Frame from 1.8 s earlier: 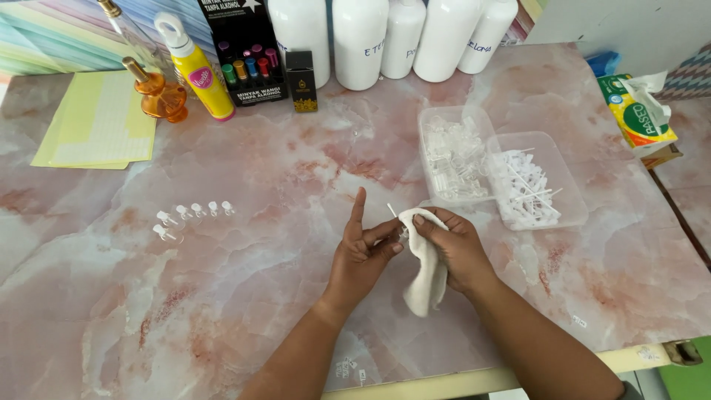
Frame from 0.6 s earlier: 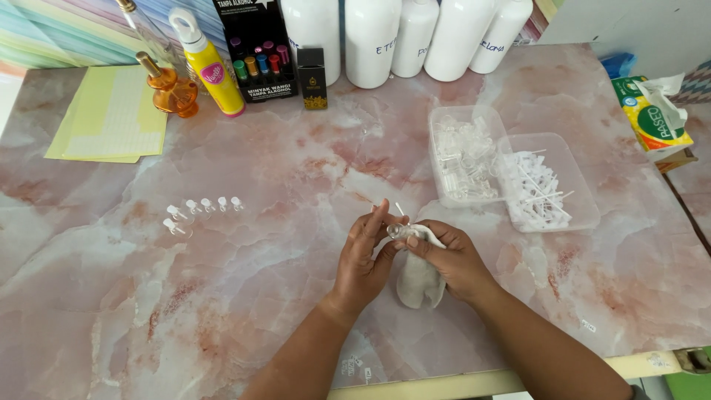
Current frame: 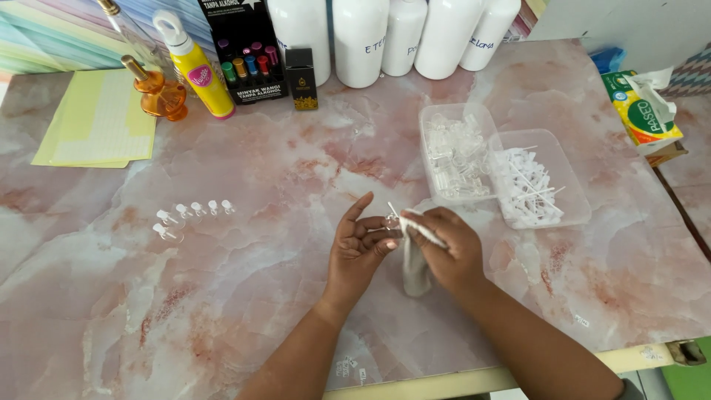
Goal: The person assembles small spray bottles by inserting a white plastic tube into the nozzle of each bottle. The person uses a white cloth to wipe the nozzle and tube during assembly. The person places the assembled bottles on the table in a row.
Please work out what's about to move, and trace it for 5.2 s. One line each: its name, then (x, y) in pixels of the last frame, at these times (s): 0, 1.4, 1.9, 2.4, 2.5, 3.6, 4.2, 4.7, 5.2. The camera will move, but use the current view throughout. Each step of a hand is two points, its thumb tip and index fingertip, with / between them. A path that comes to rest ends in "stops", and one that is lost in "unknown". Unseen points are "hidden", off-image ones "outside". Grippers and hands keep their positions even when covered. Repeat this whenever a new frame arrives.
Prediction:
white cloth: (416, 256) (405, 256) (400, 238) (401, 263) (404, 264) (403, 271) (412, 255) (399, 266) (403, 270)
left hand: (395, 243)/(364, 195) (397, 237)/(394, 214) (390, 230)/(387, 205) (396, 236)/(387, 214) (396, 239)/(387, 216) (402, 248)/(399, 221) (400, 239)/(390, 217) (400, 244)/(391, 222) (402, 245)/(394, 228)
right hand: (411, 228)/(408, 217) (408, 222)/(402, 219) (397, 231)/(389, 213) (399, 225)/(393, 227) (400, 225)/(399, 227) (415, 222)/(398, 224) (398, 226)/(396, 226) (400, 225)/(394, 238) (402, 228)/(395, 245)

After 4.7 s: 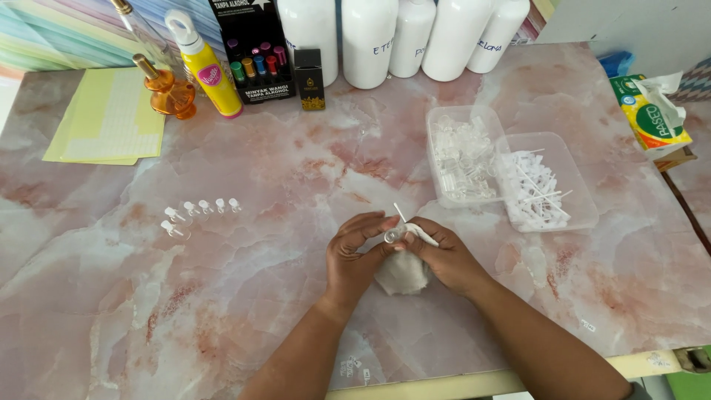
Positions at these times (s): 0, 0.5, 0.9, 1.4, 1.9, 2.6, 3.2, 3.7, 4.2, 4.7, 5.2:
white cloth: (404, 267) (409, 270) (403, 274) (415, 266) (470, 252) (487, 246) stops
small clear vial: (393, 236) (395, 237) (396, 237) (394, 234) (383, 221) (406, 231) (398, 225) (400, 234) (392, 231) stops
left hand: (405, 244)/(396, 222) (407, 246)/(399, 229) (408, 246)/(398, 228) (407, 242)/(397, 227) (390, 230)/(382, 209) (411, 243)/(401, 225) (396, 232)/(393, 212) (395, 243)/(392, 217) (392, 246)/(376, 200) (522, 235)/(532, 187) (604, 178)/(570, 173)
right hand: (405, 226)/(399, 239) (407, 229)/(400, 246) (408, 225)/(397, 248) (410, 225)/(407, 245) (476, 209)/(464, 242) (411, 245)/(410, 216) (406, 232)/(403, 215) (403, 241)/(403, 228) (390, 246)/(391, 222) (531, 196)/(528, 175) (554, 219)/(550, 201)

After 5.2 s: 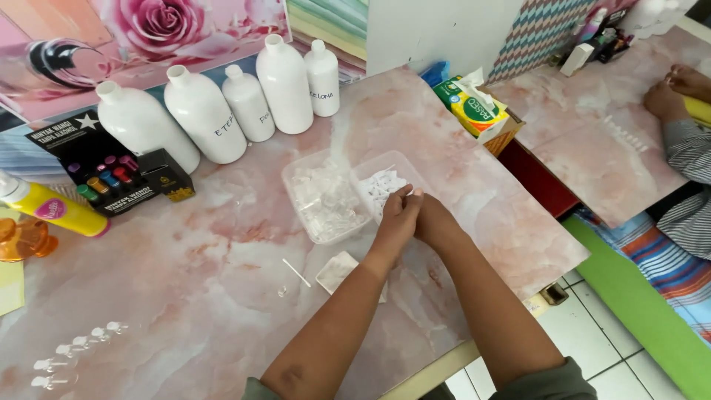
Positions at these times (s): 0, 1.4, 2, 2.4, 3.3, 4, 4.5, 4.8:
white cap with thin tube: hidden (260, 295) (280, 287) (280, 287) (282, 288) (279, 287) (278, 292) (283, 288)
left hand: (421, 190)/(409, 187) (297, 335)/(245, 277) (295, 297)/(281, 283) (293, 300)/(282, 289) (283, 307)/(270, 289) (279, 304)/(266, 288) stops
right hand: (424, 222)/(419, 207) (263, 294)/(243, 284) (284, 287)/(277, 279) (286, 299)/(279, 296) (288, 288)/(285, 280) (282, 291)/(283, 284) (285, 288)/(276, 280) (286, 296)/(279, 276)

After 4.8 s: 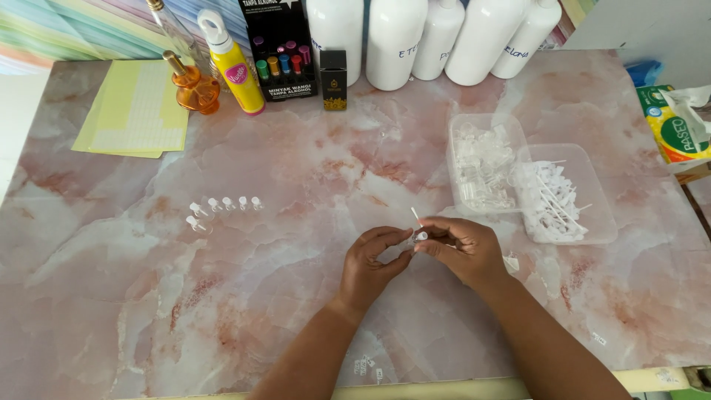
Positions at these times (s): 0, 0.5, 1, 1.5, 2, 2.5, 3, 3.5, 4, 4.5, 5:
small clear vial: (417, 240) (417, 242) (416, 243) (409, 236) (406, 236) (326, 219) (210, 233) (213, 226) stops
white cap with thin tube: (422, 236) (422, 239) (422, 240) (413, 223) (411, 231) (326, 209) (206, 226) stops
left hand: (412, 248)/(409, 231) (414, 249)/(412, 231) (414, 249)/(413, 232) (405, 248)/(395, 215) (405, 243)/(397, 220) (324, 232)/(310, 209) (226, 247)/(201, 233) (228, 249)/(198, 232) (228, 251)/(194, 234) (294, 247)/(280, 237) (412, 226)/(419, 211)
right hand: (423, 244)/(422, 222) (423, 243)/(422, 229) (422, 247)/(421, 233) (414, 251)/(416, 219) (406, 246)/(410, 223) (329, 225)/(331, 202) (216, 235)/(216, 213) (227, 232)/(223, 210) (228, 235)/(222, 210) (304, 240)/(300, 227) (417, 231)/(416, 225)

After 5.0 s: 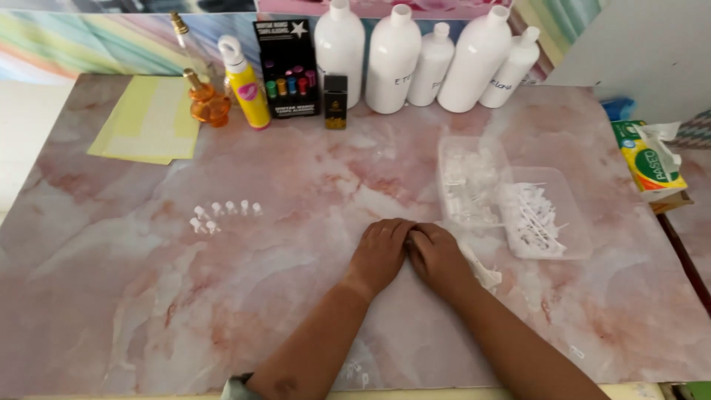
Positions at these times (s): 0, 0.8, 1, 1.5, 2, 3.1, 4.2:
left hand: (403, 240)/(409, 225) (401, 240)/(408, 218) (417, 231)/(429, 210) (478, 191)/(493, 160) (484, 192)/(487, 177) (401, 263)/(397, 237) (388, 252)/(388, 223)
right hand: (407, 244)/(406, 238) (409, 245)/(406, 237) (422, 242)/(418, 235) (505, 182)/(510, 156) (492, 189)/(493, 162) (390, 260)/(389, 235) (394, 247)/(392, 234)

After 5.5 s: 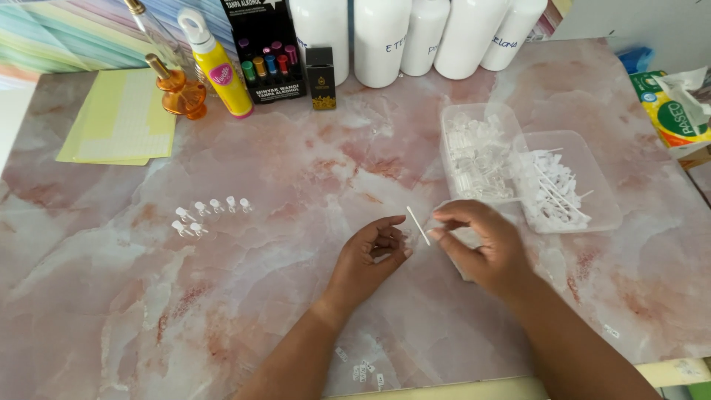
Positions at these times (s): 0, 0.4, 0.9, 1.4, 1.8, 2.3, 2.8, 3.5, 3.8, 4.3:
white cotton swab stick: (418, 226) (413, 219) (417, 213) (412, 238) (419, 233) (420, 240) (416, 240) (407, 230) (410, 237) (407, 227)
left hand: (409, 252)/(404, 220) (407, 250)/(404, 228) (399, 250)/(394, 228) (396, 253)/(395, 235) (402, 255)/(400, 234) (411, 266)/(399, 238) (401, 251)/(397, 235) (398, 245)/(389, 222) (396, 242)/(390, 221) (395, 241)/(382, 218)
right hand: (433, 233)/(434, 216) (421, 232)/(425, 227) (417, 222)/(423, 220) (431, 232)/(426, 230) (431, 235)/(411, 231) (429, 240)/(434, 226) (424, 241)/(422, 236) (431, 227)/(427, 224) stops

